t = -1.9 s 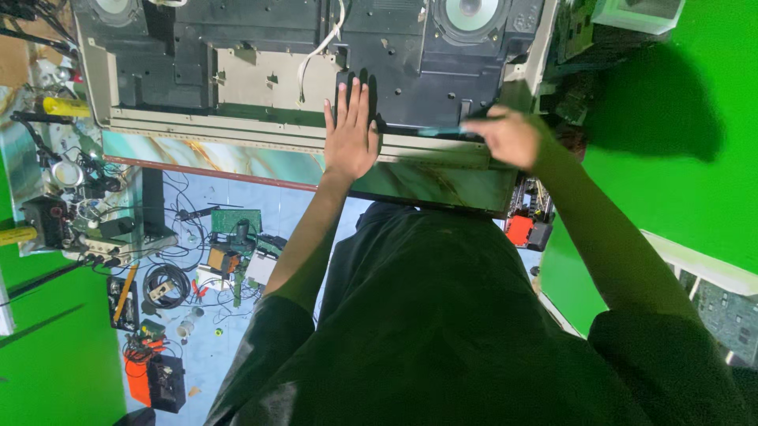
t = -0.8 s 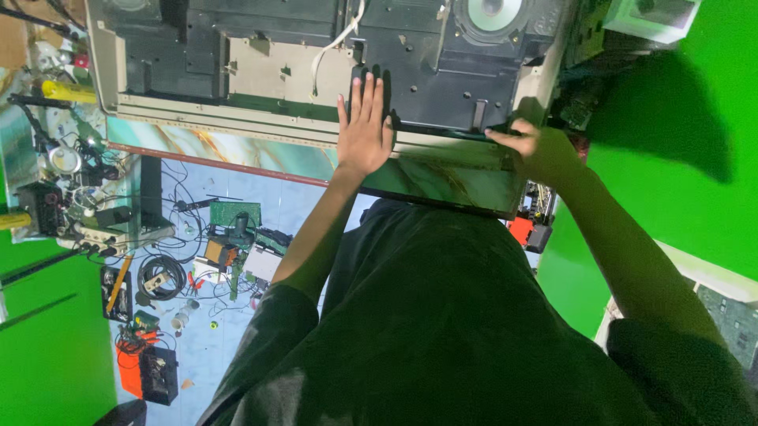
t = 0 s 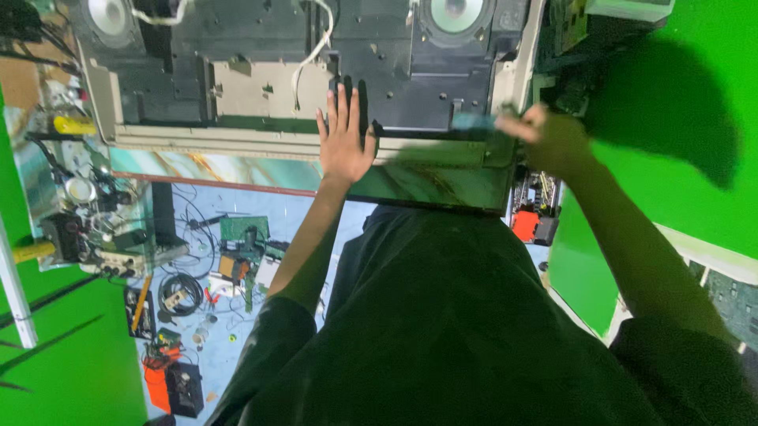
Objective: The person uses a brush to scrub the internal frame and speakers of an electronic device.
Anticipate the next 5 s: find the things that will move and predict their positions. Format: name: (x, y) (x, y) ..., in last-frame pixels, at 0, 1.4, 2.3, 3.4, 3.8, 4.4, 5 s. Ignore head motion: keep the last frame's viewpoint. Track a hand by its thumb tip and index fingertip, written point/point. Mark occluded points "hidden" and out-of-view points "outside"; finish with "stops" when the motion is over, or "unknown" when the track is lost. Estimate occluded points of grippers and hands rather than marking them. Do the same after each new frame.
teal toothbrush: (488, 122) (472, 101) (473, 60) (452, 11) (474, 9) (502, 7) outside
right hand: (522, 132)/(517, 126) (507, 118)/(487, 96) (505, 85)/(486, 65) (483, 27)/(473, 2) (489, 21)/outside (526, 14)/(522, 18) (559, 30)/outside

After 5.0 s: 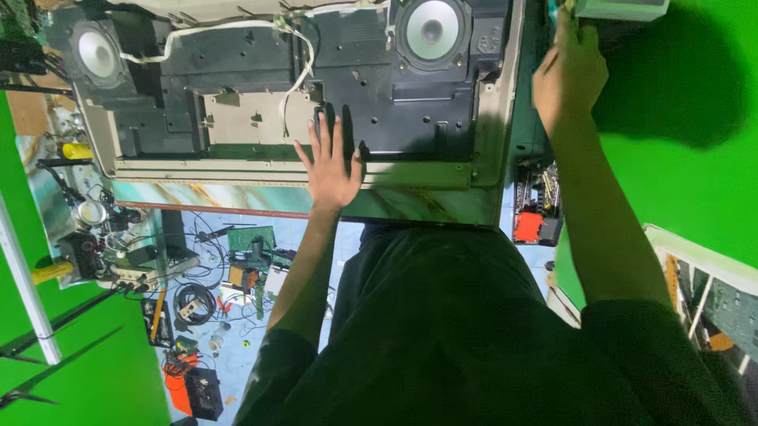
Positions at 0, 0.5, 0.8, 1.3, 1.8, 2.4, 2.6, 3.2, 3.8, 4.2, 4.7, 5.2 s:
teal toothbrush: (553, 9) (552, 25) (497, 94) (529, 68) (513, 68) (499, 85) (502, 108) (540, 85) (521, 84) (529, 79) (505, 82) (528, 84)
left hand: (356, 153)/(335, 118) (450, 67)/(419, 16) (448, 67)/(427, 15) (452, 76)/(435, 17) (452, 73)/(435, 12) (454, 74)/(435, 13) (451, 75)/(432, 14) (446, 76)/(431, 17) (442, 80)/(426, 26) (445, 77)/(431, 21) (444, 77)/(431, 18) (440, 75)/(425, 19)
right hand: (550, 43)/(552, 10) (544, 68)/(551, 33) (516, 120)/(513, 94) (557, 93)/(545, 76) (513, 110)/(525, 83) (486, 133)/(482, 152) (494, 137)/(504, 117) (582, 109)/(565, 90) (562, 84)/(550, 77) (569, 78)/(552, 65) (533, 110)/(532, 97) (564, 111)/(557, 99)

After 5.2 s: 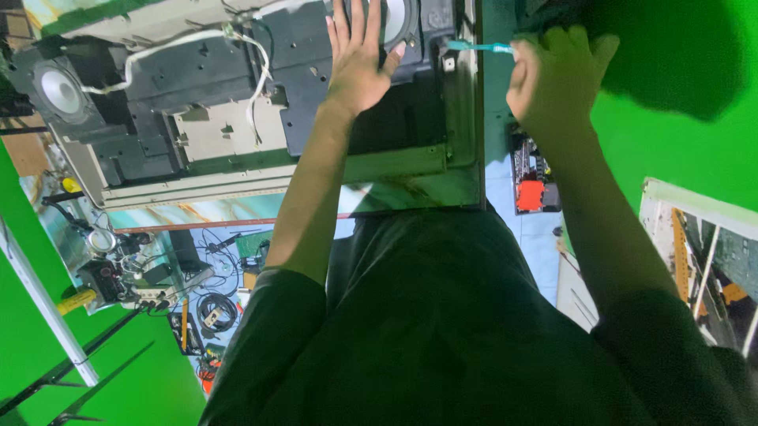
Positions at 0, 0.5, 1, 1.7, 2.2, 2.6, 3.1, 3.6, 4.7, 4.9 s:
teal toothbrush: (490, 47) (498, 34) (476, 41) (466, 34) outside outside outside outside outside outside
left hand: (400, 51)/outside (405, 52)/outside (406, 55)/outside (405, 55)/outside (405, 53)/outside (408, 52)/outside (410, 55)/outside (410, 54)/outside (408, 57)/(358, 16) (395, 56)/(357, 21)
right hand: (531, 72)/(522, 60) (530, 51)/(524, 47) (486, 90)/(495, 49) (458, 84)/(462, 65) (487, 28)/(477, 5) outside outside outside outside outside

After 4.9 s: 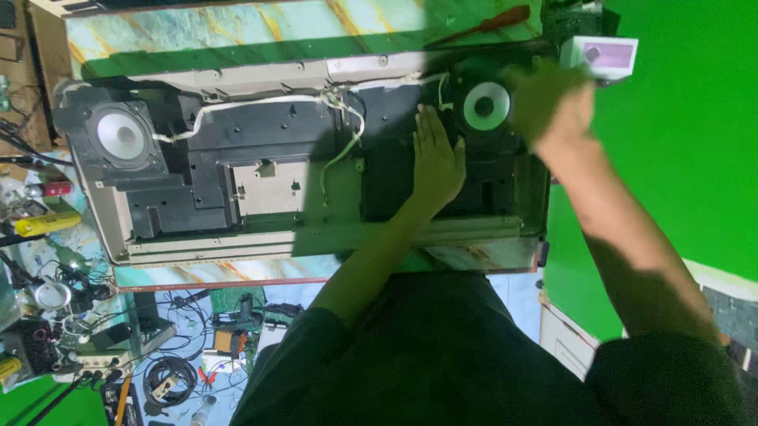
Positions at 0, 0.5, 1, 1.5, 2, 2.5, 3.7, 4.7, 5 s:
teal toothbrush: (507, 77) (488, 100) (458, 106) (453, 141) (459, 136) (441, 125) hidden (453, 159) (450, 167)
left hand: (460, 139)/(430, 106) (428, 150)/(425, 124) (429, 172)/(411, 138) (429, 190)/(410, 157) (428, 194)/(405, 155) (430, 192)/(408, 153) (431, 197)/(415, 159) (396, 191)/(389, 151) (396, 191)/(390, 152)
right hand: (511, 92)/(503, 77) (500, 117)/(480, 105) (490, 117)/(492, 112) (476, 143)/(483, 137) (491, 143)/(495, 135) (483, 125)/(482, 119) (449, 123)/(451, 120) (468, 194)/(471, 192) (466, 196)/(455, 176)

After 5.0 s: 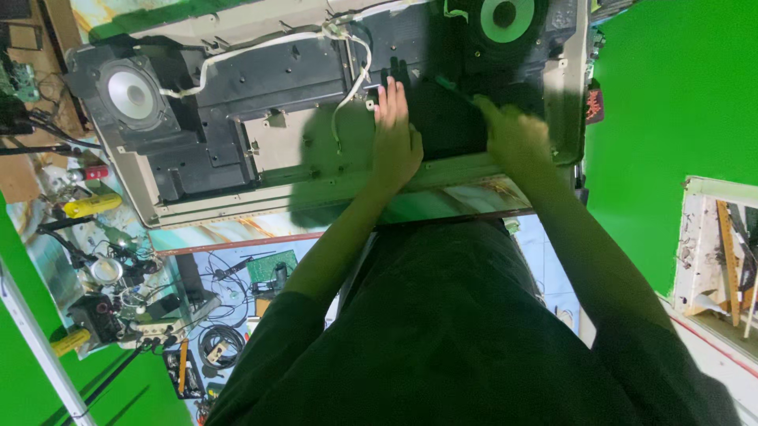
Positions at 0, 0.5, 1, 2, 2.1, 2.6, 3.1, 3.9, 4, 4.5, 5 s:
teal toothbrush: (464, 96) (479, 123) (517, 107) (532, 90) (525, 93) (534, 80) (524, 95) (507, 90) (508, 92) (507, 96) (504, 116)
left hand: (407, 131)/(396, 85) (407, 129)/(396, 86) (437, 129)/(423, 94) (444, 134)/(428, 102) (444, 134)/(428, 102) (443, 135)/(430, 103) (444, 134)/(432, 102) (443, 133)/(431, 100) (448, 134)/(434, 98) (465, 69)/(464, 28) (462, 69)/(461, 26)
right hand: (485, 126)/(471, 106) (505, 145)/(489, 128) (556, 129)/(534, 114) (569, 98)/(547, 94) (566, 96)/(544, 84) (552, 106)/(545, 80) (545, 111)/(545, 114) (512, 124)/(515, 136) (516, 127)/(521, 142) (507, 141)/(511, 108) (505, 141)/(514, 153)

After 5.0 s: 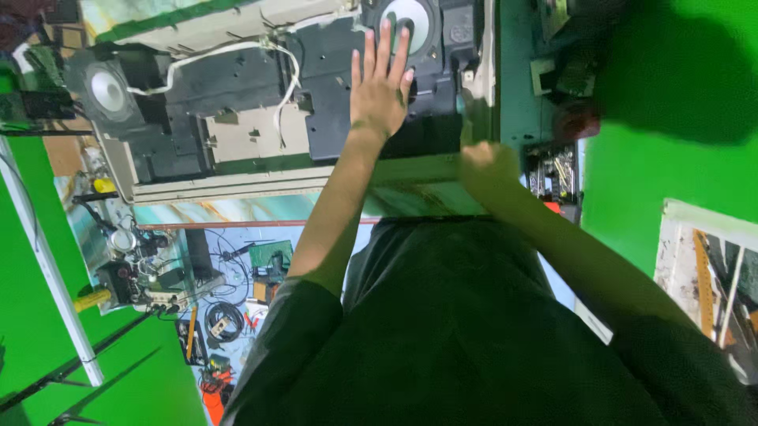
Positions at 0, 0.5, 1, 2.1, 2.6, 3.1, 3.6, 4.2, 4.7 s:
teal toothbrush: (464, 116) (475, 105) (466, 85) (462, 86) (461, 77) (465, 90) (466, 91) (467, 95) (470, 85)
right hand: (465, 141)/(474, 155) (480, 137)/(485, 115) (466, 126)/(468, 117) (468, 122)/(468, 126) (464, 120)/(466, 126) (472, 117)/(473, 105) (471, 118)/(472, 118) (474, 120)/(473, 105) (476, 115)/(478, 99)

